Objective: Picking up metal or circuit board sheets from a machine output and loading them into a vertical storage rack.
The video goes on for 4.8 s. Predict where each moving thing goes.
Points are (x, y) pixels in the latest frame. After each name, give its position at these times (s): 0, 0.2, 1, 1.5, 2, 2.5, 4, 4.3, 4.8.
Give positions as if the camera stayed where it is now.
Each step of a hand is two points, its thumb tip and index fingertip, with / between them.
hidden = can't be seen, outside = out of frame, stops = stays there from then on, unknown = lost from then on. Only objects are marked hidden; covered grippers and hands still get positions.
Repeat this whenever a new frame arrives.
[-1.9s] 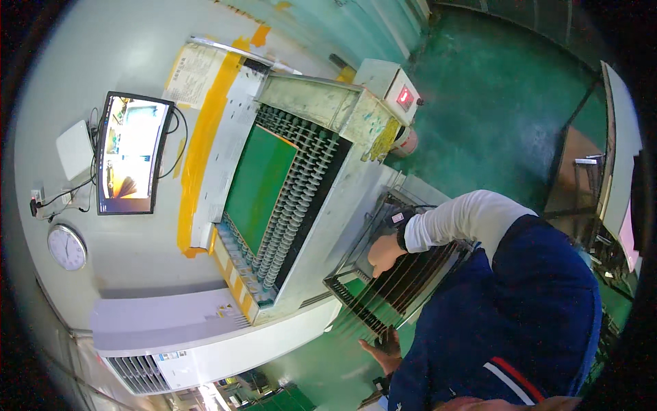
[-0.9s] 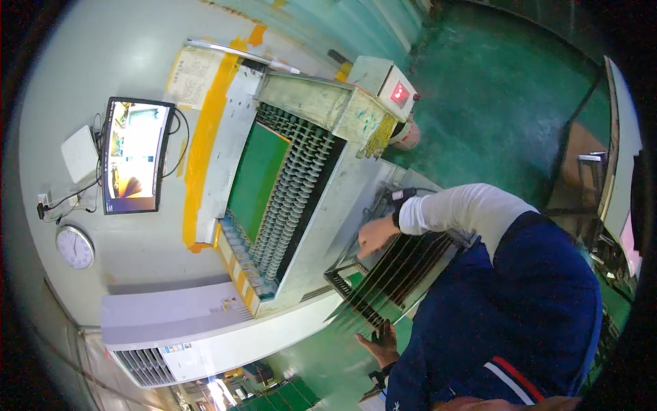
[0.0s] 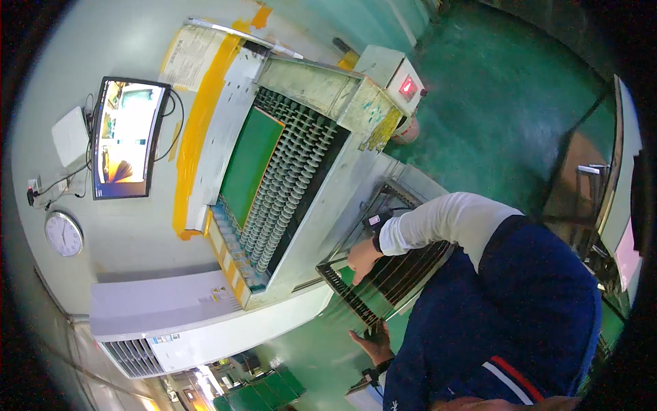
green circuit board: (372, 264) (372, 264) (349, 285) (325, 298) (268, 203) (292, 208) (285, 198) (280, 197) (270, 181)
right hand: (355, 285)/(368, 267) (359, 278)/(368, 265) (365, 267)/(369, 259) (336, 274)/(338, 263) (277, 169)/(277, 168) (330, 211)/(333, 211) (310, 230)/(311, 235) (301, 234)/(305, 238) (323, 246)/(328, 251)

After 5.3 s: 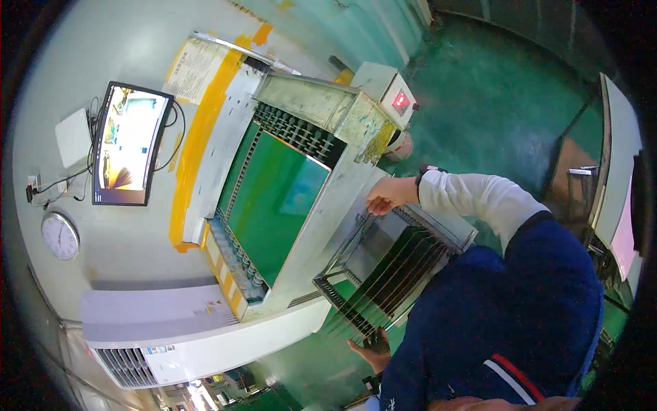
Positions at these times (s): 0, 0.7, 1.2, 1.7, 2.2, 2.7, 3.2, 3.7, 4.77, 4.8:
right hand: (368, 199)/(370, 206) (416, 138)/(415, 143) (420, 107)/(417, 115) stops

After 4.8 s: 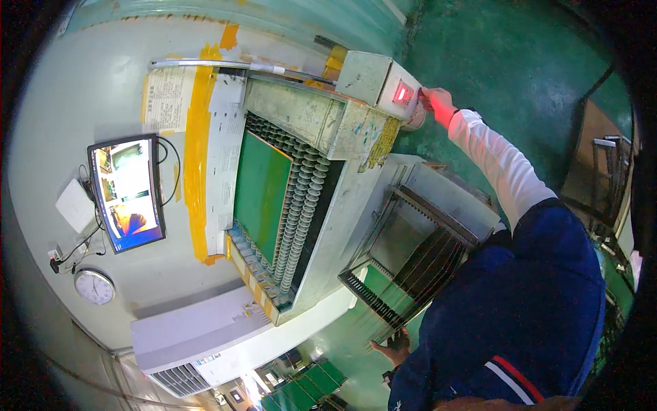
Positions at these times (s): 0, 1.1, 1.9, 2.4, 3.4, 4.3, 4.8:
green circuit board: (412, 261) (412, 261) (412, 261) (412, 261) (381, 290) (380, 273) (364, 285)
left hand: (371, 344)/(389, 333) (372, 342)/(389, 333) (372, 342)/(389, 332) (373, 341)/(387, 328) (379, 332)/(387, 320) (375, 332)/(386, 321) (363, 333)/(364, 327)
right hand: (423, 88)/(423, 92) (422, 88)/(424, 92) (428, 89)/(428, 98) (422, 161)/(432, 168) (380, 300)/(382, 283) (379, 272)/(376, 270) (370, 283)/(364, 278)

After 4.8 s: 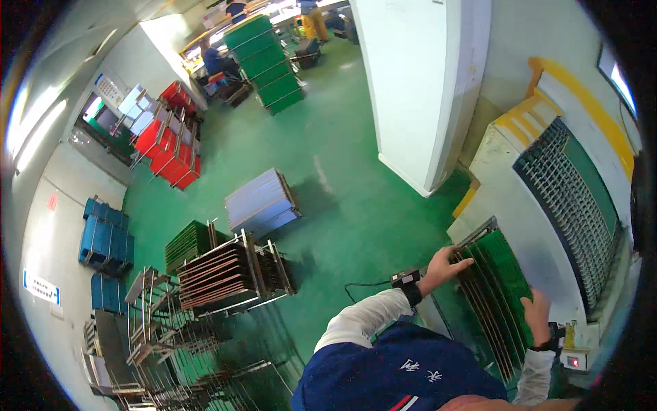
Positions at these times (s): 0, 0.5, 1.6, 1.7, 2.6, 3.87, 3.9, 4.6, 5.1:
green circuit board: (510, 277) (584, 274) (568, 236) (570, 235) (575, 226) (582, 213) stops
left hand: (468, 261)/(457, 248) (469, 255)/(463, 250) (463, 252)/(456, 247) (462, 252)/(455, 248) (457, 251)/(453, 247) (460, 250)/(456, 247) (460, 250)/(456, 247) (468, 251)/(457, 248) (466, 251)/(453, 247)

